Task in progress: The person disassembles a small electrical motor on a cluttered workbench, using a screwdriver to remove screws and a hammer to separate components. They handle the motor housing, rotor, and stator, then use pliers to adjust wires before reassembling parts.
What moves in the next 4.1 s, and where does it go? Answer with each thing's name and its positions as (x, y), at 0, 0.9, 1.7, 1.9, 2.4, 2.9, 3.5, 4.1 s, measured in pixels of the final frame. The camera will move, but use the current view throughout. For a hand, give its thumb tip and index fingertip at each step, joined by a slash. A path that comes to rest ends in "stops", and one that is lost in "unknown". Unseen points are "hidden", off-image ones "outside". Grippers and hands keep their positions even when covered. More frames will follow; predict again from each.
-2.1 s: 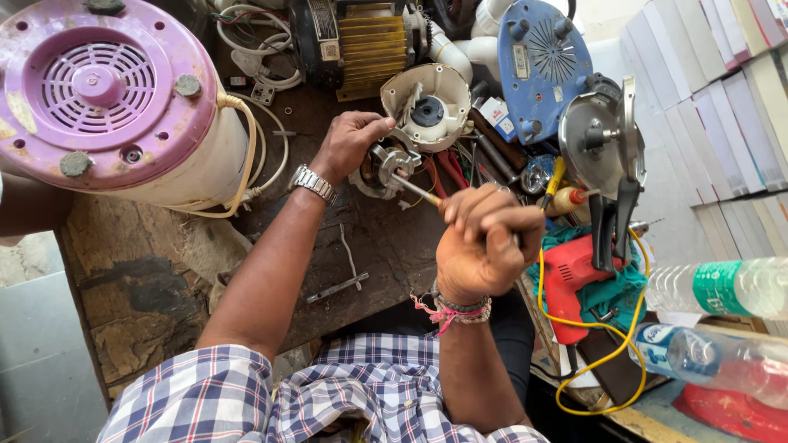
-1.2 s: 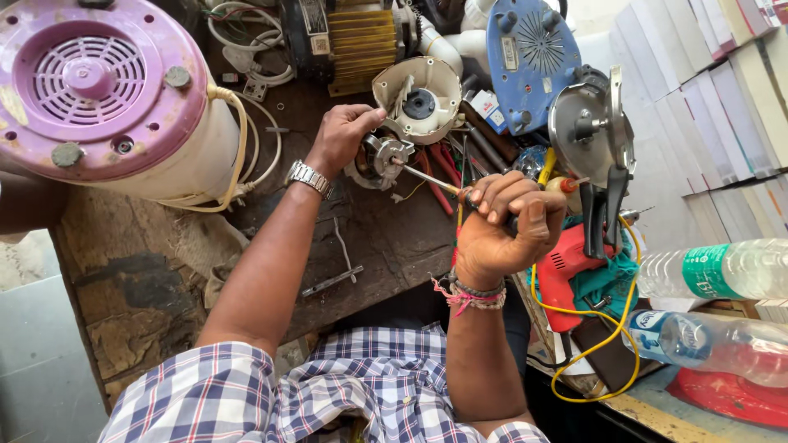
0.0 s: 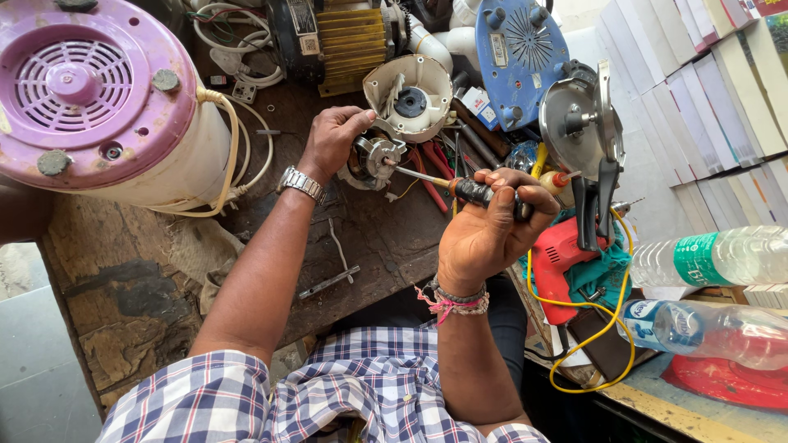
black-handled screwdriver: (458, 187) (458, 190) (453, 197) (451, 196) (451, 203) (446, 197) (440, 198) (441, 187)
right hand: (509, 190)/(522, 192) (502, 194)/(517, 199) (453, 218)/(449, 193) (455, 214)/(459, 190) (448, 222)/(453, 198) (439, 201)/(451, 190) (449, 224)/(451, 205) (455, 214)/(455, 193)

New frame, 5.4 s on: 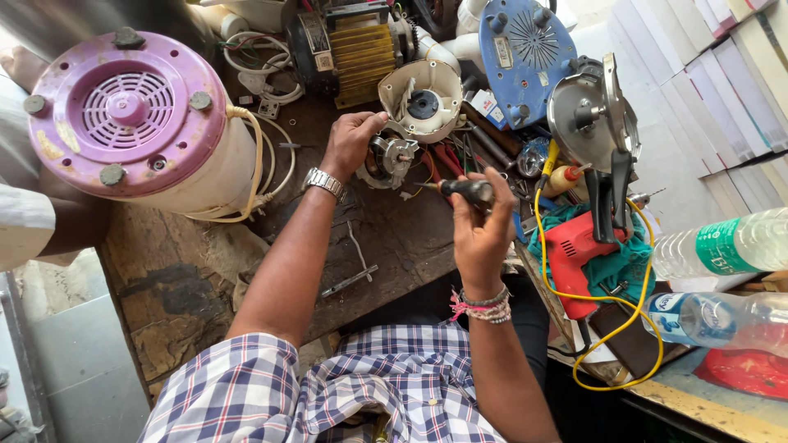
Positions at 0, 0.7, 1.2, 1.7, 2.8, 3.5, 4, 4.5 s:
black-handled screwdriver: (451, 187) (476, 181) (467, 179) (477, 177) (471, 182) (467, 186) (471, 180) (467, 178)
right hand: (455, 195)/(489, 168) (498, 191)/(540, 173) (530, 194)/(523, 179) (497, 189)/(529, 159) (491, 191)/(495, 157) (492, 201)/(526, 163) (504, 185)/(518, 178) (481, 194)/(490, 155)

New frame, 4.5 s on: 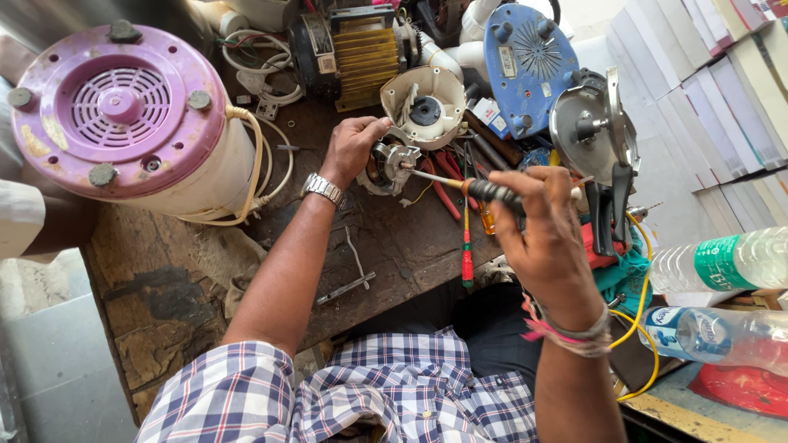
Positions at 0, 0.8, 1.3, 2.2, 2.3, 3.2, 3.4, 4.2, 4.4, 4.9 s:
black-handled screwdriver: (470, 187) (474, 190) (476, 192) (489, 177) (488, 181) (478, 174) (473, 173) (469, 161) (485, 165) (481, 171)
right hand: (484, 203)/(495, 165) (485, 210)/(506, 172) (494, 208)/(519, 166) (509, 187)/(538, 177) (511, 183)/(540, 178) (497, 177)/(523, 170) (484, 183)/(506, 167) (493, 155)/(516, 143) (535, 153)/(549, 153) (530, 164)/(543, 166)

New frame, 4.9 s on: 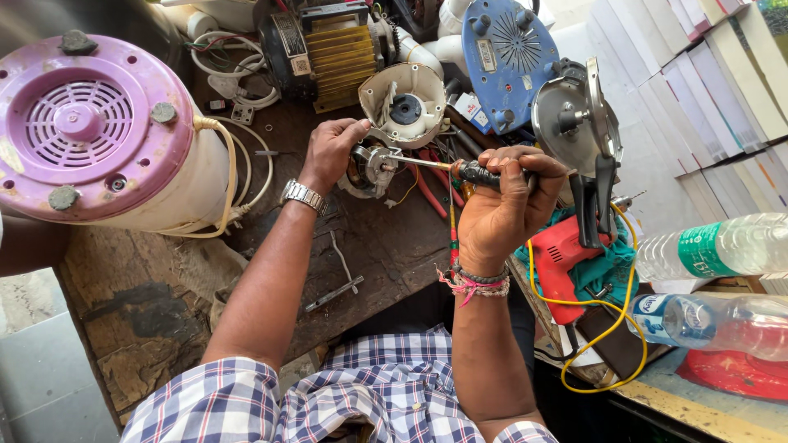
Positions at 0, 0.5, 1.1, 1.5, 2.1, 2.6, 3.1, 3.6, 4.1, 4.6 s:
right hand: (513, 161)/(526, 163) (512, 164)/(527, 169) (536, 173)/(507, 168) (496, 163)/(465, 160) (469, 207)/(505, 129) (493, 160)/(505, 143) (480, 167)/(494, 141) (475, 170)/(508, 117) (480, 157)/(484, 133) (478, 177)/(493, 132)

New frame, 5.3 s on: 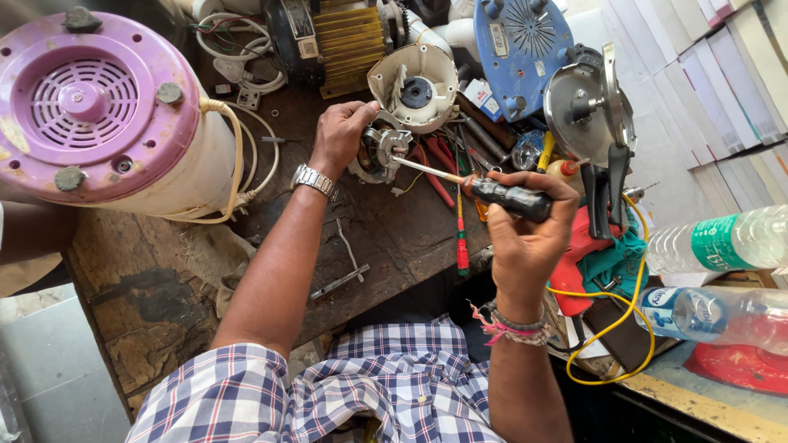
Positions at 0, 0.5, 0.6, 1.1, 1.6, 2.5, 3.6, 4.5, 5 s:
black-handled screwdriver: (472, 186) (469, 181) (469, 181) (467, 174) (466, 171) (461, 179) (469, 167) (466, 157) (454, 163)
right hand: (494, 203)/(533, 179) (487, 199)/(520, 176) (486, 198)/(519, 176) (486, 193)/(515, 167) (537, 190)/(519, 154) (561, 192)/(525, 198) (492, 186)/(502, 158) (506, 147)/(510, 142) (471, 178)/(464, 153)

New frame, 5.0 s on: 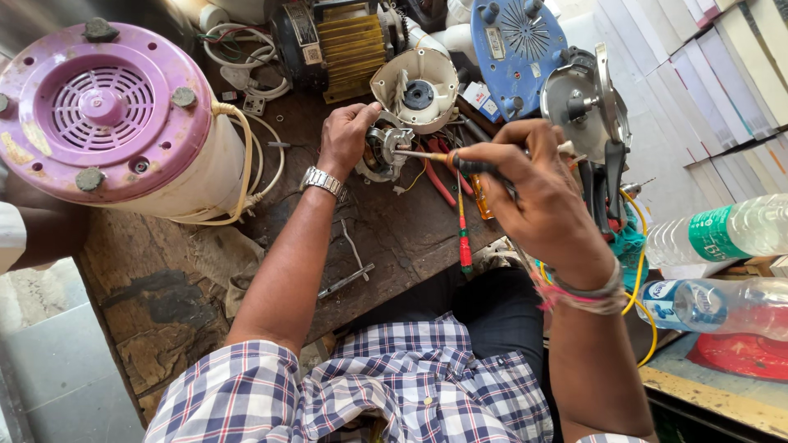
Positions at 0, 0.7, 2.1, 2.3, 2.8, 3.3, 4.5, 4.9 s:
black-handled screwdriver: (456, 160) (459, 159) (456, 165) (460, 168) (468, 192) (379, 237) (369, 257) (369, 257)
right hand: (473, 174)/(466, 150) (480, 169)/(483, 144) (479, 162)/(489, 143) (464, 185)/(494, 129) (484, 214)/(496, 191) (401, 256)/(399, 246) (402, 154)/(418, 144) (403, 152)/(414, 147)

